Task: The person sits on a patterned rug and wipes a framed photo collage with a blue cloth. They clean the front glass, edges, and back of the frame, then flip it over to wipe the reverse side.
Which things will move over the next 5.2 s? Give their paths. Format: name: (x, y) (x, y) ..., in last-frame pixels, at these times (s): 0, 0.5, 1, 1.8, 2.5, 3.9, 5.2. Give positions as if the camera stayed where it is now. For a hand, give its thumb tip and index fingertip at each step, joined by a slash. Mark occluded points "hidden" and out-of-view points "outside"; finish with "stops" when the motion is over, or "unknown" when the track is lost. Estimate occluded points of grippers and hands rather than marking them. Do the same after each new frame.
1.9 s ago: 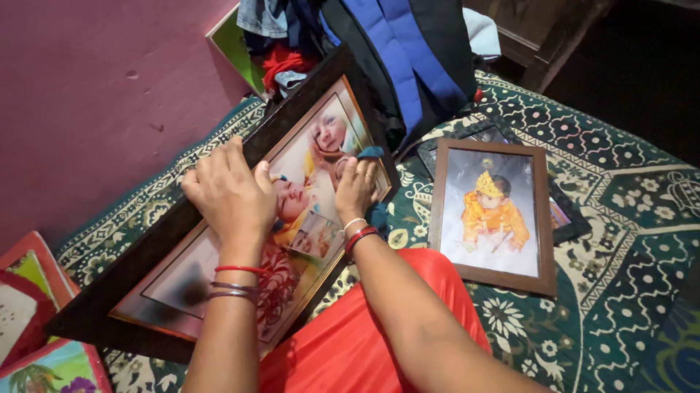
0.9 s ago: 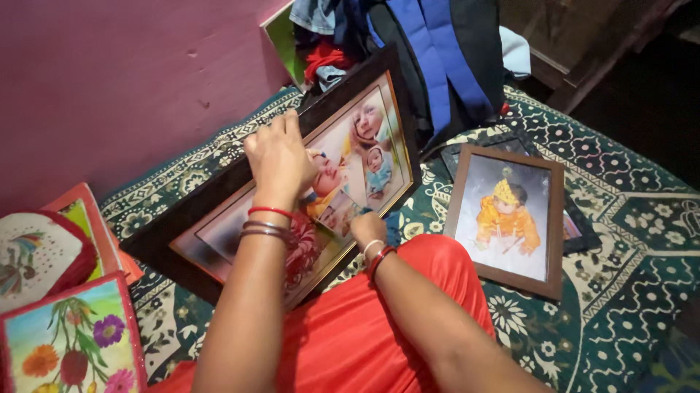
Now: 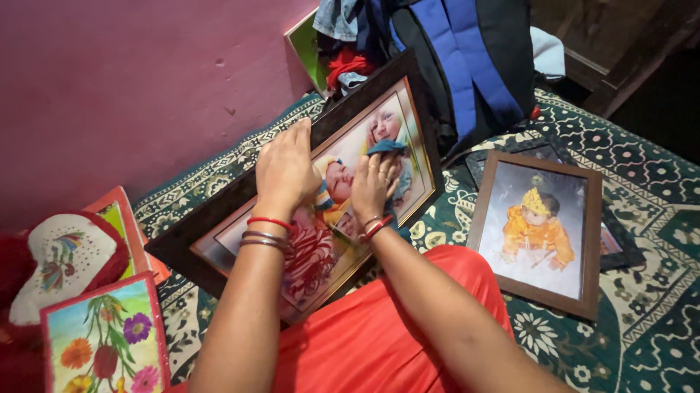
large black-framed baby photo collage: (317, 199) (314, 203) (309, 200) (313, 208) (318, 205) (312, 214) (320, 205)
blue cloth: (385, 153) (359, 156) (371, 204) (364, 242) (376, 209) (392, 240) (362, 135)
left hand: (333, 160)/(304, 119) (312, 157)/(307, 115) (336, 160)/(310, 116) (334, 162)/(310, 118) (329, 164)/(319, 121) (336, 165)/(310, 121) (333, 160)/(314, 116)
right hand: (359, 163)/(375, 150) (333, 177)/(342, 166) (329, 192)/(348, 175) (376, 194)/(364, 195) (396, 185)/(390, 177) (396, 199)/(397, 195) (364, 162)/(353, 141)

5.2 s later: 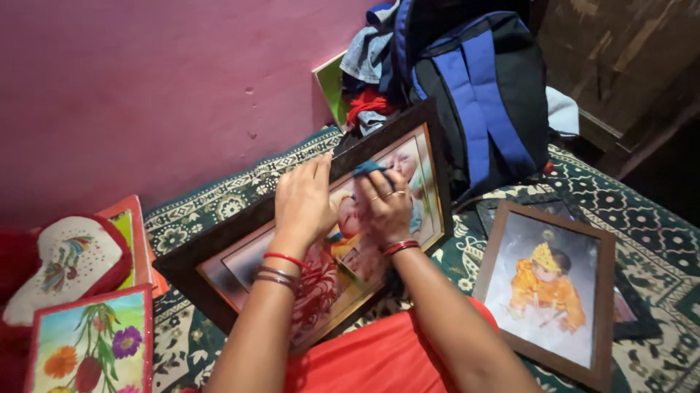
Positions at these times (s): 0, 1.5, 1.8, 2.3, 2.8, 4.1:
large black-framed baby photo collage: (326, 235) (322, 217) (324, 230) (325, 231) (328, 230) (322, 229)
blue cloth: (371, 171) (422, 136) (425, 196) (406, 187) (386, 215) (385, 274)
left hand: (342, 193)/(327, 152) (335, 175)/(326, 145) (328, 184)/(322, 154) (329, 184)/(324, 152) (334, 186)/(326, 153) (327, 188)/(323, 154)
right hand: (371, 197)/(362, 176) (408, 156)/(419, 130) (398, 203)/(426, 189) (404, 189)/(411, 171) (364, 210)/(369, 187) (399, 196)/(409, 179)

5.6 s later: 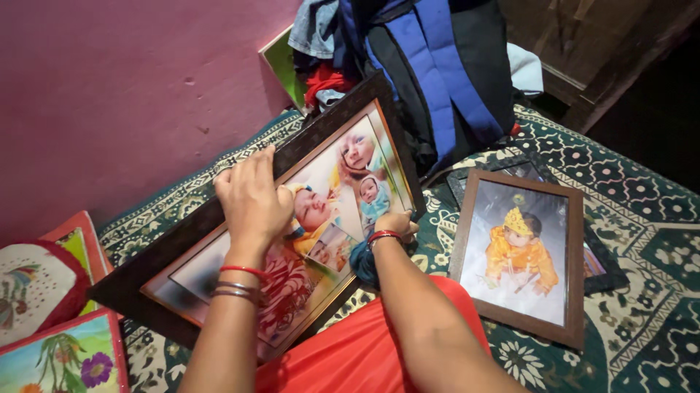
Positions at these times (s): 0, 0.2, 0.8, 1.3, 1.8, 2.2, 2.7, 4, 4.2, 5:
large black-framed baby photo collage: (284, 225) (280, 228) (284, 229) (287, 228) (291, 229) (284, 233) (280, 228) (291, 230) (285, 233) (281, 239)
blue cloth: (365, 260) (358, 261) (337, 247) (332, 155) (319, 162) (312, 162) (280, 210) (278, 186) (279, 262) (239, 277)
left hand: (282, 186)/(270, 145) (279, 186)/(267, 147) (272, 187)/(266, 151) (302, 191)/(274, 150) (188, 232)/(174, 218) (155, 237)/(167, 226) (172, 249)/(161, 218) (164, 245)/(169, 225) (137, 225)/(168, 228) (161, 259)/(160, 227)
right hand: (397, 209)/(406, 214) (389, 214)/(399, 214) (287, 227)/(284, 211) (330, 182)/(325, 152) (314, 190)/(314, 161) (301, 188)/(304, 161) (256, 223)/(245, 203) (274, 208)/(275, 183) (235, 261)/(217, 234) (198, 307)/(164, 296)

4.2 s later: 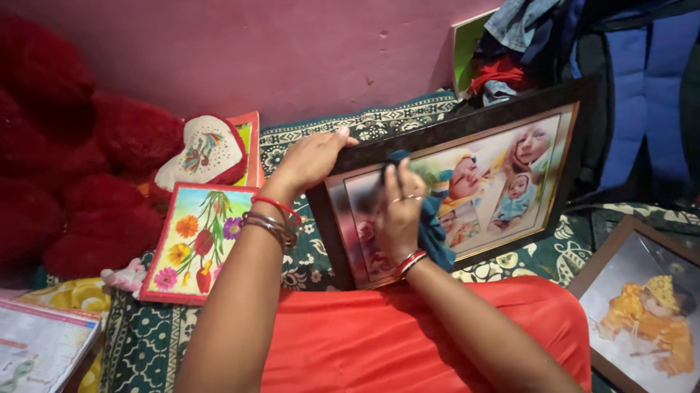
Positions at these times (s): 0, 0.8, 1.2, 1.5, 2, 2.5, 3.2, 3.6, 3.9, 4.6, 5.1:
large black-framed baby photo collage: (446, 190) (446, 193) (446, 198) (447, 201) (448, 209) (445, 208) stops
blue cloth: (427, 213) (391, 209) (350, 219) (352, 218) (394, 260) (380, 230) (392, 266) (396, 268) (398, 281) (484, 217) (420, 267)
left hand: (343, 129)/(352, 145) (343, 165)/(353, 140) (341, 128)/(357, 140) (339, 131)/(358, 144) (347, 141)/(359, 152) (347, 149)/(354, 155) (349, 147)/(348, 149) (349, 145)/(350, 147) (350, 149)/(350, 146) (354, 149)/(353, 142) (352, 154)/(352, 145)
right hand: (388, 195)/(391, 165) (347, 217)/(331, 195) (365, 235)/(344, 217) (355, 218)/(335, 201) (377, 293)/(362, 284) (367, 253)/(353, 246) (386, 305)/(376, 298) (379, 302)/(369, 297) (413, 285)/(408, 283) (488, 213)/(494, 197) (366, 288)/(368, 272)

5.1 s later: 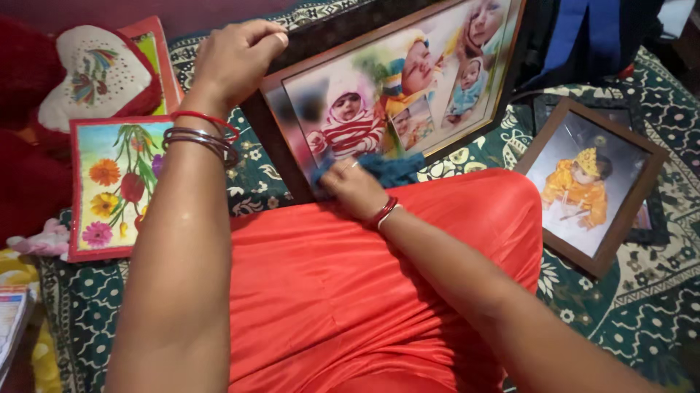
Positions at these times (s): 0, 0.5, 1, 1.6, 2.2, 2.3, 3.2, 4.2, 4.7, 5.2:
large black-framed baby photo collage: (394, 92) (394, 88) (394, 90) (400, 84) (402, 82) (402, 83) (399, 86) (407, 98) (411, 107) (417, 90)
blue cloth: (377, 169) (386, 127) (358, 159) (391, 100) (416, 90) (397, 119) (447, 50) (326, 60) (441, 97) (464, 79)
left hand: (282, 38)/(281, 29) (279, 43)/(279, 29) (281, 48)/(280, 32) (291, 53)/(286, 30) (288, 59)/(283, 32) (289, 63)/(284, 35) (288, 71)/(283, 40) (300, 91)/(297, 55) (314, 90)/(310, 55) (317, 92)/(306, 55)
right hand: (325, 201)/(325, 183) (387, 128)/(393, 110) (363, 158)/(359, 151) (390, 120)/(394, 98) (410, 109)/(414, 90) (381, 123)/(375, 102) (444, 59)/(453, 31) (339, 90)/(326, 59) (384, 69)/(365, 41) (492, 28)/outside

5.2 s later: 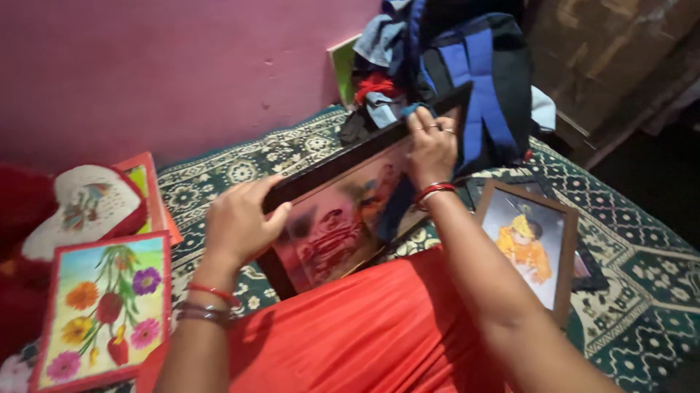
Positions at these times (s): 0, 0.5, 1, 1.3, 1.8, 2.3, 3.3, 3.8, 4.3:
large black-framed baby photo collage: (366, 196) (349, 196) (357, 194) (351, 189) (358, 191) (350, 197) (372, 178) (380, 180) (379, 181)
blue cloth: (402, 180) (398, 113) (436, 102) (429, 105) (443, 96) (434, 99) (453, 134) (450, 204) (446, 209)
left hand: (287, 205)/(276, 178) (372, 169)/(354, 123) (399, 159)/(398, 105) (399, 159)/(399, 103) (402, 159)/(403, 102) (419, 149)/(407, 106) (417, 141)/(418, 89) stops
right hand: (415, 144)/(411, 115) (393, 148)/(393, 116) (435, 128)/(432, 103) (431, 130)/(426, 107) (449, 125)/(442, 101) (430, 130)/(429, 100) (446, 151)/(454, 134) (446, 171)/(454, 155) (443, 172)/(451, 159)

